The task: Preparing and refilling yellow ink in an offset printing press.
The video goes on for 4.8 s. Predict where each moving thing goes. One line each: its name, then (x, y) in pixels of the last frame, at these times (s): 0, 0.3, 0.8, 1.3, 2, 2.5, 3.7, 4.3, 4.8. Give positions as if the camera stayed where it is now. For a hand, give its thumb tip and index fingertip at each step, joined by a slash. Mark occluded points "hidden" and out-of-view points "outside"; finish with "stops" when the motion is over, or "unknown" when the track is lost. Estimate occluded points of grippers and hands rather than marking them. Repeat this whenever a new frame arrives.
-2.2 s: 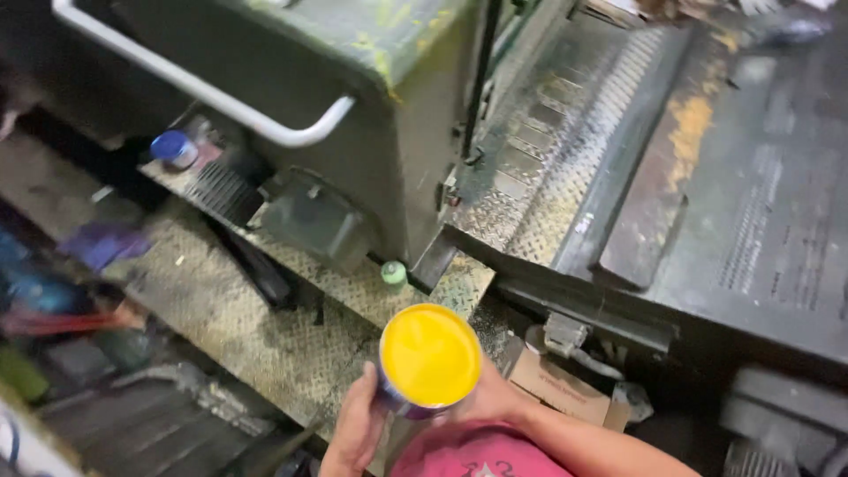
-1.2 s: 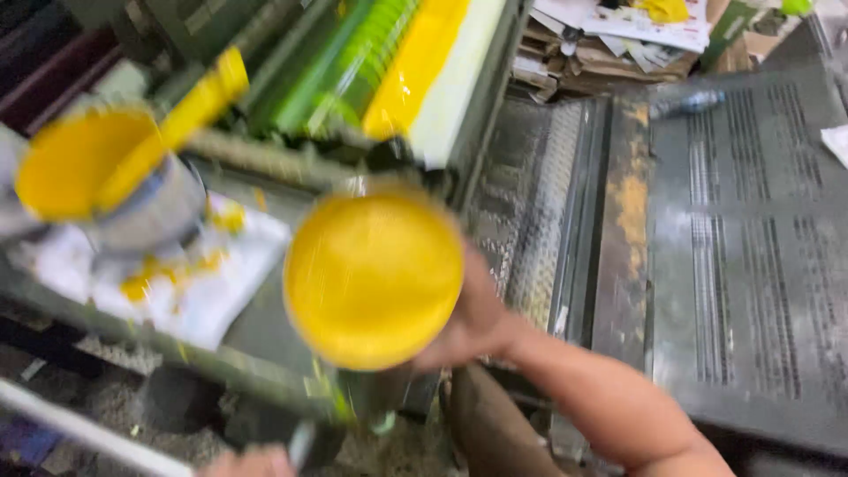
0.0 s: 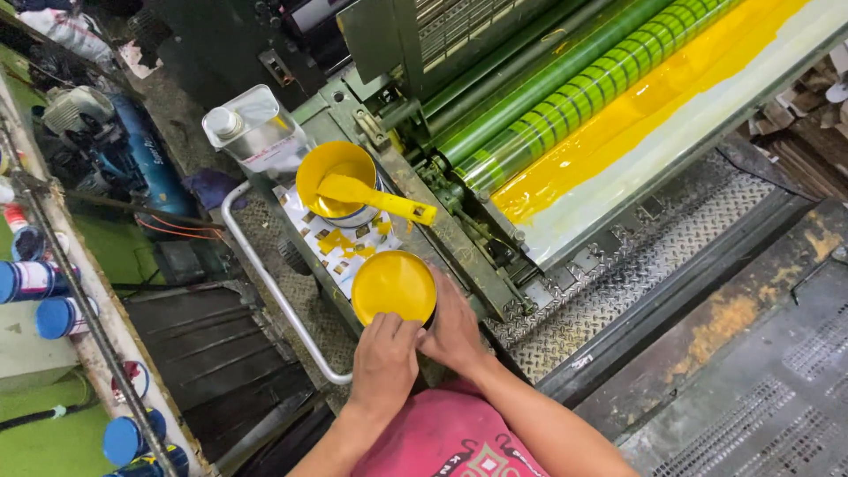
small blue can of yellow ink: (394, 291) (402, 285) (439, 276) stops
yellow ink spatula: (378, 199) (378, 199) (378, 199) (397, 186) (517, 314) (519, 333) (497, 318) (504, 303) (502, 331)
round ink-covered can liner: (394, 288) (401, 282) (409, 277) (417, 281) (432, 271) (435, 281) (424, 273) (425, 284) (418, 290)
left hand: (418, 334)/(419, 325) (419, 327)/(422, 325) (421, 306)/(418, 310) (433, 276)/(433, 287) (429, 251)/(437, 258) (428, 255)/(434, 260) (409, 270)/(413, 280) (406, 304)/(392, 312) (395, 306)/(386, 316)
right hand: (415, 324)/(432, 266) (412, 319)/(439, 265) (471, 275)/(474, 223) (448, 201)/(446, 197) (577, 386)/(573, 359) (585, 385)/(579, 363) (537, 363)/(544, 344) (541, 343)/(539, 321) (561, 377)/(557, 346)

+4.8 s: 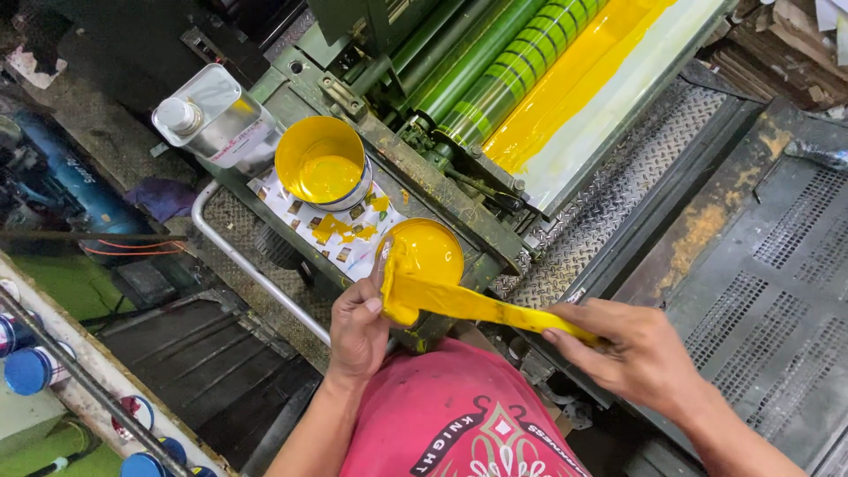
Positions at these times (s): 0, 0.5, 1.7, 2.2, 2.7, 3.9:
yellow ink spatula: (493, 310) (482, 281) (501, 292) (496, 297) (502, 300) (535, 276)
rectangular metal solvent can: (219, 123) (219, 123) (219, 123) (219, 123) (219, 123) (342, 259)
round ink-covered can liner: (396, 284) (374, 285) (406, 289) (295, 170) (335, 159) (335, 159)
left hand: (376, 305)/(369, 317) (353, 312)/(341, 323) (365, 316)/(358, 323) (295, 196)/(286, 219) (253, 173)/(205, 166) (355, 293)/(362, 231)
right hand: (559, 340)/(549, 309) (538, 308)/(538, 285) (545, 321)/(543, 295) (553, 329)/(553, 304) (564, 339)/(571, 307) (586, 311)/(593, 278)

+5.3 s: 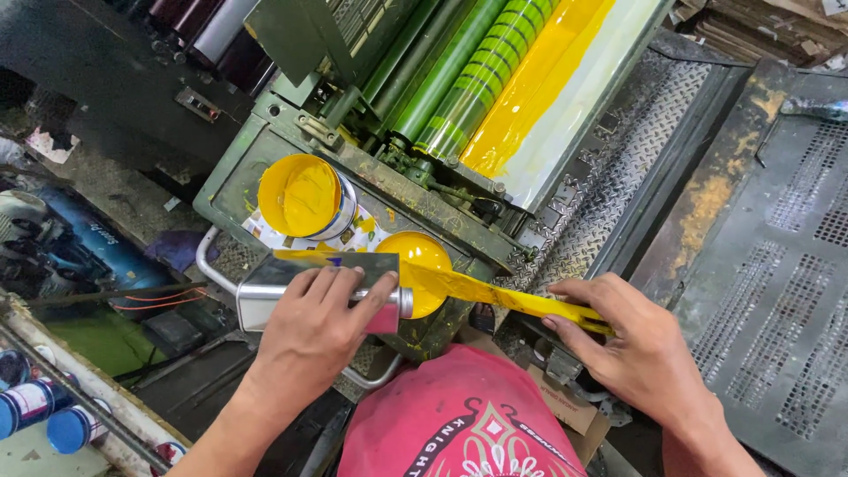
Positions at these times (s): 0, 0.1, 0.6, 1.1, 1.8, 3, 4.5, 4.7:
yellow ink spatula: (506, 297) (506, 298) (505, 297) (501, 296) (499, 296) (487, 301) (425, 278) (424, 304)
rectangular metal solvent can: (322, 291) (318, 292) (299, 284) (304, 299) (300, 307) (188, 268) (204, 187) (204, 187)
left hand: (366, 312)/(386, 270) (361, 309)/(382, 266) (351, 296)/(368, 256) (354, 310)/(369, 272) (360, 319)/(366, 280) (226, 277)/(160, 267) (451, 315)/(385, 265) (449, 317)/(382, 267)
right hand: (558, 326)/(556, 290) (558, 326)/(558, 290) (556, 323)/(554, 286) (551, 319)/(558, 263) (525, 311)/(545, 258) (519, 310)/(513, 287) (413, 300)/(428, 297) (421, 329)/(452, 329)

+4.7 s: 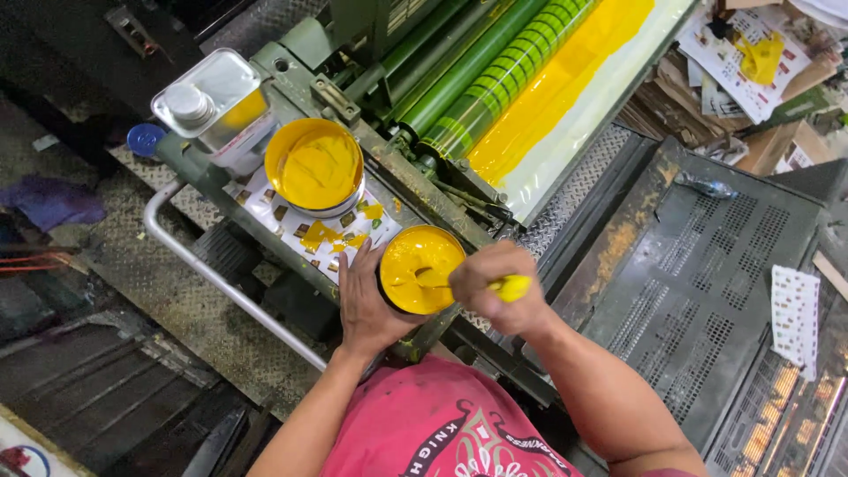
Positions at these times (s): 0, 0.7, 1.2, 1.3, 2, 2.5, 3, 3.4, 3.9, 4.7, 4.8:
yellow ink spatula: (464, 282) (408, 236) (472, 265) (485, 272) (453, 261) (455, 287) (480, 267) (470, 285) (463, 257) (502, 244) (486, 230)
right hand: (467, 304)/(482, 311) (377, 236)/(396, 252) (509, 264)/(536, 291) (516, 275)/(536, 304) (469, 239)/(477, 274) (454, 279)/(468, 305) (542, 260)/(525, 294) (478, 266)/(489, 298) (509, 231)/(486, 270) (600, 230)/(549, 257) (567, 200)/(528, 229)

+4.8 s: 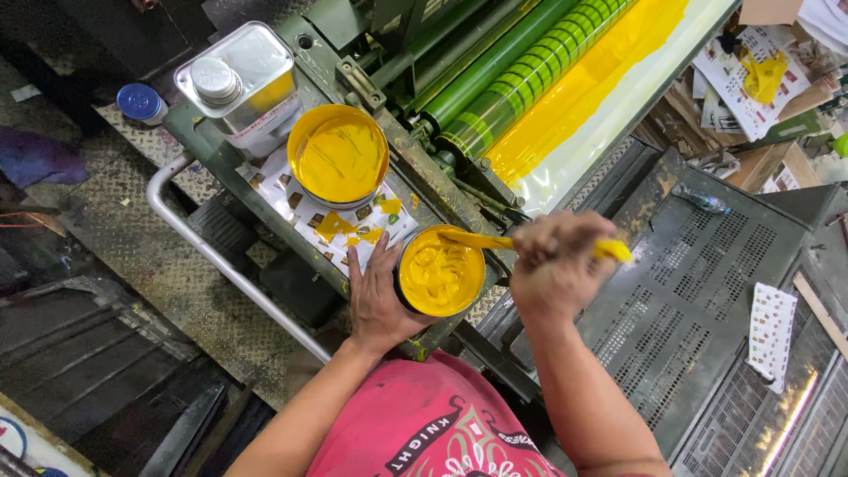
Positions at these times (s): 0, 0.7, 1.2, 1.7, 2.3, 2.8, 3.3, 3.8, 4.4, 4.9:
yellow ink spatula: (522, 244) (533, 291) (512, 292) (504, 291) (523, 297) (520, 290) (515, 302) (523, 272) (540, 286) (494, 249)
right hand: (613, 225)/(565, 248) (595, 315)/(573, 334) (539, 297)/(530, 322) (497, 291)/(511, 323) (535, 284)/(525, 326) (550, 283)/(549, 310) (561, 279)/(548, 316) (592, 268)/(545, 290) (583, 295)/(562, 304) (485, 234)/(491, 261)

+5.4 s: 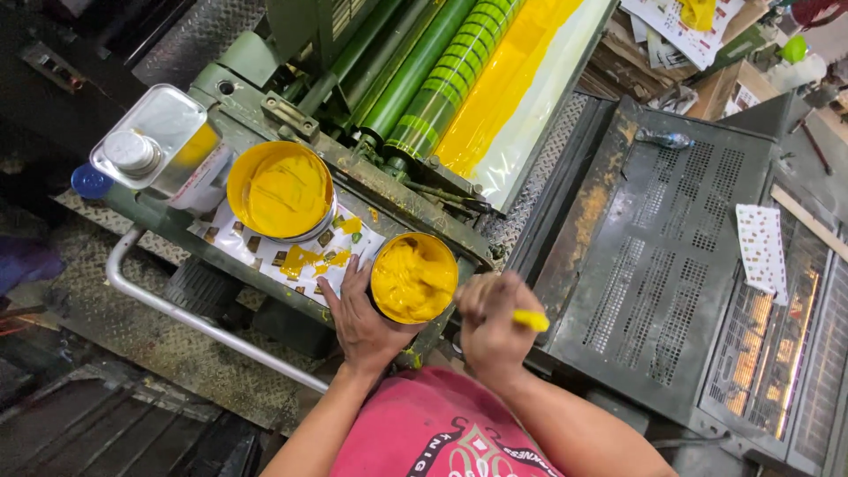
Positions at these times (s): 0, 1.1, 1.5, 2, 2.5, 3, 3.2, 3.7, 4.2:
yellow ink spatula: (477, 303) (448, 293) (451, 288) (508, 279) (464, 298) (464, 276) (457, 308) (461, 266) (448, 226)
right hand: (518, 270)/(493, 308) (445, 295)/(466, 317) (440, 290)/(456, 307) (502, 277)/(536, 311) (471, 289)/(493, 323) (472, 274)/(493, 308) (445, 292)/(470, 317) (473, 258)/(490, 292) (438, 206)/(444, 237)

